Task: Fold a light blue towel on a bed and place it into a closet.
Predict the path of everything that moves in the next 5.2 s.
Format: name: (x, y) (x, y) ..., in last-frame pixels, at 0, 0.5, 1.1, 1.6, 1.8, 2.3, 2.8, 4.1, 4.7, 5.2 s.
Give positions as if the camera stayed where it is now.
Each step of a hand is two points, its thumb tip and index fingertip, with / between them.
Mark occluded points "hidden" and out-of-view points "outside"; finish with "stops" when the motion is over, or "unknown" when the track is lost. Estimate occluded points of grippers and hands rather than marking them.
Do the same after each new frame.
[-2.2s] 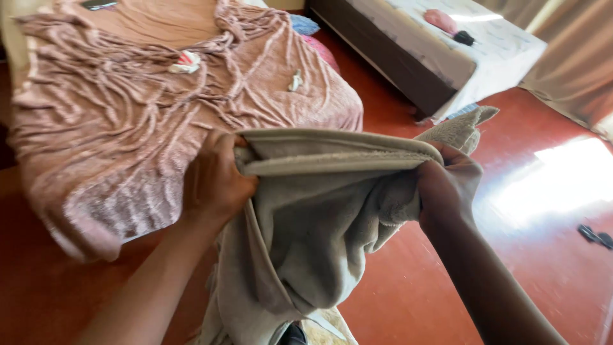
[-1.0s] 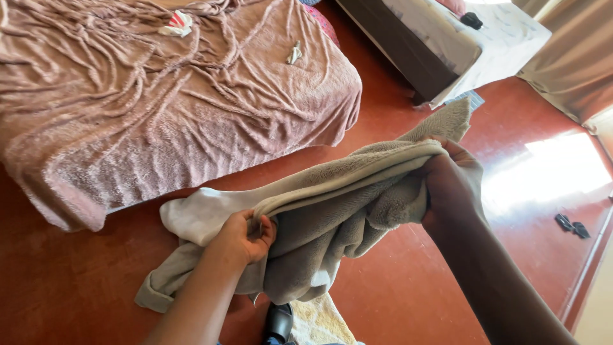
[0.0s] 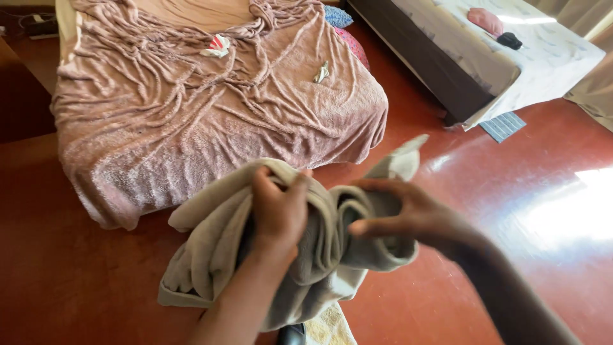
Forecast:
pale blue-grey towel: (306, 244) (335, 258) (376, 247) (351, 239) (352, 243) (352, 234) (352, 235) (334, 273) (348, 273) (343, 277)
left hand: (305, 171)/(283, 170) (345, 188)/(338, 197) (355, 190)/(339, 183) (294, 127)/(304, 114) (273, 177)/(273, 171) (289, 219)/(283, 228) (286, 217)/(289, 225) (376, 182)/(380, 181) (313, 230)/(316, 229) (327, 219)/(323, 220)
right hand: (364, 228)/(356, 197) (386, 204)/(373, 193) (440, 229)/(432, 210) (434, 212)/(426, 192) (435, 209)/(423, 180) (425, 193)/(410, 176) (424, 196)/(408, 175) (358, 213)/(352, 203) (392, 242)/(382, 231) (377, 261)/(364, 245)

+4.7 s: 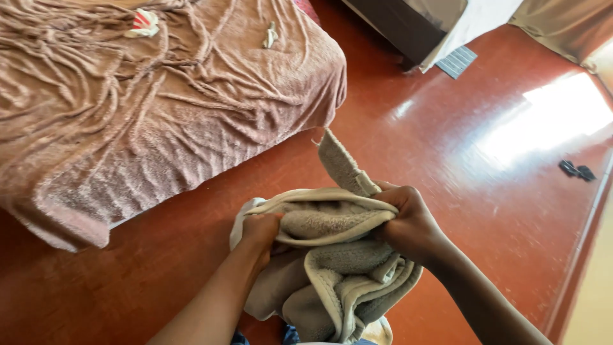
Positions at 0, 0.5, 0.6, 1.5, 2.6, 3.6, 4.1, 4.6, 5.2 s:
pale blue-grey towel: (326, 259) (319, 267) (319, 267) (330, 230) (309, 271) (310, 284) (307, 291) (305, 290) (298, 294)
left hand: (286, 219)/(290, 217) (296, 208)/(293, 208) (290, 210)/(280, 211) (297, 118)/(306, 124) (295, 219)/(284, 230) (328, 217)/(328, 213) (328, 225)/(330, 211) (313, 232)/(323, 206) (320, 247)/(302, 207)
right hand: (360, 225)/(349, 216) (346, 251)/(331, 237) (346, 256)/(338, 252) (432, 152)/(396, 168) (334, 217)/(317, 216) (344, 208)/(317, 232) (336, 208)/(319, 216) (344, 211)/(333, 229) (343, 211)/(332, 229)

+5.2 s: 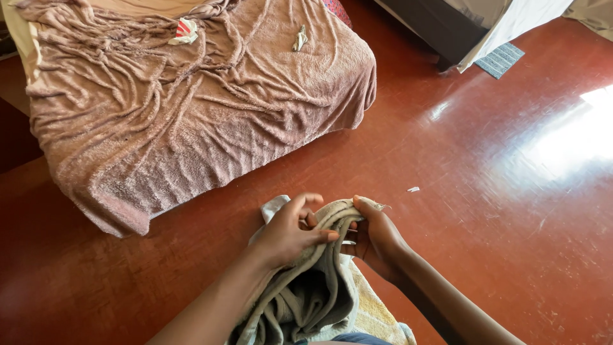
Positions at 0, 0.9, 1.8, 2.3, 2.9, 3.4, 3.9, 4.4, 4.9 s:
pale blue-grey towel: (311, 278) (307, 269) (316, 202) (308, 205) (334, 210) (351, 204) (348, 211) (334, 194) (339, 228)
left hand: (334, 233)/(318, 194) (330, 210)/(316, 198) (303, 218)/(295, 217) (251, 209)/(242, 197) (293, 204)/(287, 219) (259, 156)/(269, 187) (273, 213)/(260, 206) (317, 170)/(308, 146) (363, 224)/(328, 175)
right hand: (358, 198)/(347, 215) (365, 184)/(325, 207) (370, 149)/(351, 144) (419, 161)/(387, 152) (427, 158)/(402, 143) (477, 159)/(436, 145) (441, 169)/(432, 165) (402, 139)/(391, 139) (352, 205)/(349, 183)

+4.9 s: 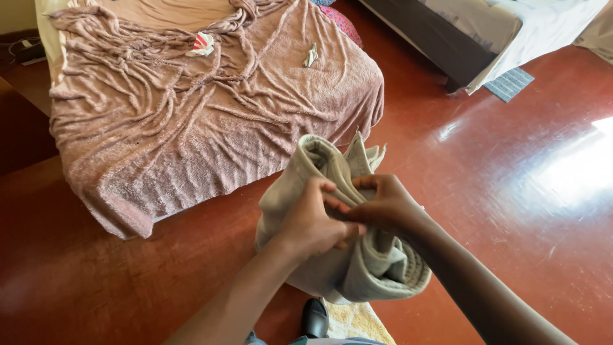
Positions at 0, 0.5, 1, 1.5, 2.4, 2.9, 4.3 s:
pale blue-grey towel: (335, 235) (331, 249) (325, 236) (330, 264) (310, 219) (303, 142) (310, 190)
left hand: (357, 230)/(327, 184) (317, 222)/(294, 207) (256, 161)/(254, 170) (290, 201)/(288, 202) (269, 158)/(271, 159) (235, 79)/(216, 90) (251, 127)/(233, 121)
right hand: (348, 214)/(347, 193) (352, 235)/(343, 213) (363, 222)/(352, 201) (334, 236)/(329, 220) (388, 237)/(407, 188) (417, 103)/(416, 84) (403, 180)/(390, 180)

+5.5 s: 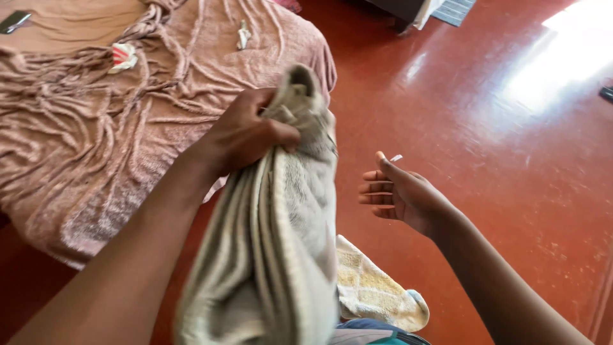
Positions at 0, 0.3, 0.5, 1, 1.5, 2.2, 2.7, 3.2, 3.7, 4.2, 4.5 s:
pale blue-grey towel: (273, 225) (241, 217) (247, 196) (252, 194) (262, 201) (319, 147) (258, 29) (190, 115) (197, 112) (202, 100) (202, 100)
left hand: (291, 134)/(292, 118) (266, 172)/(277, 153) (256, 164)/(261, 136) (238, 125)/(232, 128) (262, 143)/(269, 133) (209, 122)/(200, 91) (108, 91)/(86, 80) (71, 139)/(69, 152) (89, 73)/(81, 82) outside/(128, 12) (116, 2)/(127, 17)
right hand: (383, 155)/(367, 180) (336, 174)/(335, 201) (320, 190)/(313, 207) (325, 209)/(316, 213) (347, 174)/(329, 182) (391, 75)/(376, 74) outside (166, 59)/(169, 67) (179, 35)/(183, 46) (213, 42)/(218, 71) (239, 42)/(240, 48)

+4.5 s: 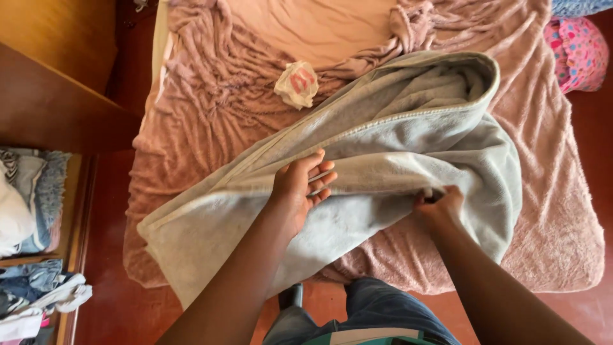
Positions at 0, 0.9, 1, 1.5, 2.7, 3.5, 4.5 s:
pale blue-grey towel: (345, 177) (348, 163) (348, 163) (348, 163) (348, 163) (348, 163) (337, 145)
left hand: (321, 151)/(322, 158) (349, 112)/(349, 118) (340, 121)/(339, 126) (227, 179)/(255, 183) (167, 224)/(125, 214) (169, 216)/(125, 209) (187, 236)/(147, 219)
right hand: (441, 189)/(436, 190) (417, 123)/(412, 122) (412, 135)/(407, 134) (329, 170)/(327, 170) (220, 222)/(223, 219) (222, 222)/(224, 219) (221, 238)/(238, 246)

